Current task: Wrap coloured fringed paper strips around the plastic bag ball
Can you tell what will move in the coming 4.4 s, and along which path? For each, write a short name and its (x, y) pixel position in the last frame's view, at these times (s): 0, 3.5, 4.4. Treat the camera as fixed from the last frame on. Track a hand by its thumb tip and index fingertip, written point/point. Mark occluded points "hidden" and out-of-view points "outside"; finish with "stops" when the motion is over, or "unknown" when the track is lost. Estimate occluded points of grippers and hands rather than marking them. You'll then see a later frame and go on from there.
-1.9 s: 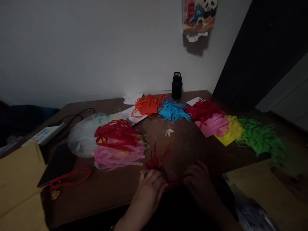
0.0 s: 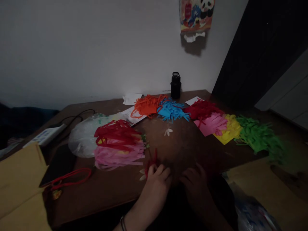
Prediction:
red fringed paper sheet: (176, 180) (124, 207) (144, 213)
left hand: (169, 180)/(172, 182) (101, 211)/(113, 201) (140, 212)/(143, 214)
right hand: (186, 180)/(180, 182) (141, 199)/(139, 193) (144, 214)/(149, 217)

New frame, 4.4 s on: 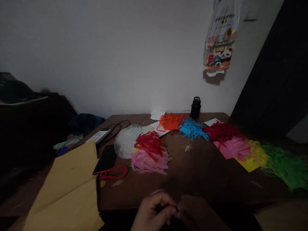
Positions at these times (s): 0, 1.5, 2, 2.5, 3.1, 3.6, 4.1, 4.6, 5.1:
left hand: (176, 206)/(176, 211) (149, 195)/(154, 199) unknown
right hand: (178, 210)/(179, 217) (166, 194)/(165, 201) (195, 176)/(188, 169) (189, 131)/(185, 131) (188, 131)/(188, 132) (191, 130)/(188, 128) (204, 124)/(201, 125) (190, 131)/(187, 132) (188, 132)/(187, 133)

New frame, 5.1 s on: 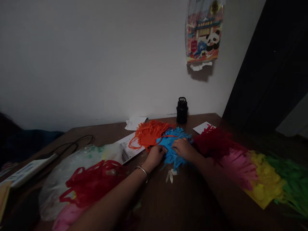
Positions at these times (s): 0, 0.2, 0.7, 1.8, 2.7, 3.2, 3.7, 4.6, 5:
left hand: (168, 149)/(167, 152) (168, 152)/(168, 152) (167, 154)/(169, 152) (167, 151)/(168, 155) (168, 151)/(166, 153) (165, 148)/(165, 150) (163, 148)/(164, 148) (156, 140)/(156, 142) (158, 150)/(164, 146)

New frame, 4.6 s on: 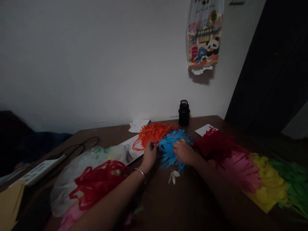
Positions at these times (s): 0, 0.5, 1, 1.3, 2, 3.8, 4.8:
blue fringed paper sheet: hidden hidden hidden hidden hidden (119, 132) (178, 215)
stack of blue fringed paper: (175, 147) (176, 147) (176, 148) (176, 148) (177, 146) (181, 145) (184, 156)
left hand: (159, 142)/(159, 144) (161, 151)/(167, 147) (168, 154)/(170, 157) (169, 151)/(166, 154) (168, 147)/(166, 150) (89, 110)/(91, 118) (171, 226)/(174, 183)
right hand: (174, 153)/(177, 156) (172, 152)/(173, 153) (173, 147)/(175, 150) (173, 148)/(175, 150) (171, 153)/(172, 155) (194, 135)/(196, 136) (197, 229)/(178, 221)

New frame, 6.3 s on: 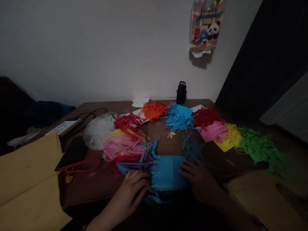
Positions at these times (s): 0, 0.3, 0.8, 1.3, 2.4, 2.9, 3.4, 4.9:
left hand: (145, 187)/(151, 188) (128, 182)/(131, 172) (166, 186)/(173, 179) (156, 185)/(170, 173) (164, 158)/(162, 160) (169, 166)/(171, 165) (163, 174)/(167, 174) (167, 168)/(170, 169)
right hand: (191, 183)/(178, 173) (186, 188)/(180, 174) (190, 185)/(180, 181) (188, 184)/(181, 180) (180, 179)/(179, 183) (179, 166)/(178, 171) (185, 170)/(181, 172) (174, 167)/(174, 168)

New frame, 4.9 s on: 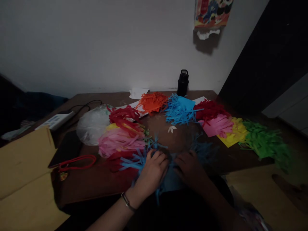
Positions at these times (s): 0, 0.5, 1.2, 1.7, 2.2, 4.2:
blue fringed paper sheet: (172, 169) (174, 170) (173, 168) (171, 167) (175, 168) (196, 161)
left hand: (168, 165)/(171, 165) (164, 170)/(165, 172) (168, 169)/(171, 169) (169, 166)/(169, 169) (165, 166)/(166, 168) (177, 171)/(182, 174)
right hand: (175, 164)/(175, 165) (188, 167)/(184, 170) (176, 166)/(175, 169) (174, 164)/(174, 170) (187, 164)/(184, 167) (240, 179)/(222, 173)

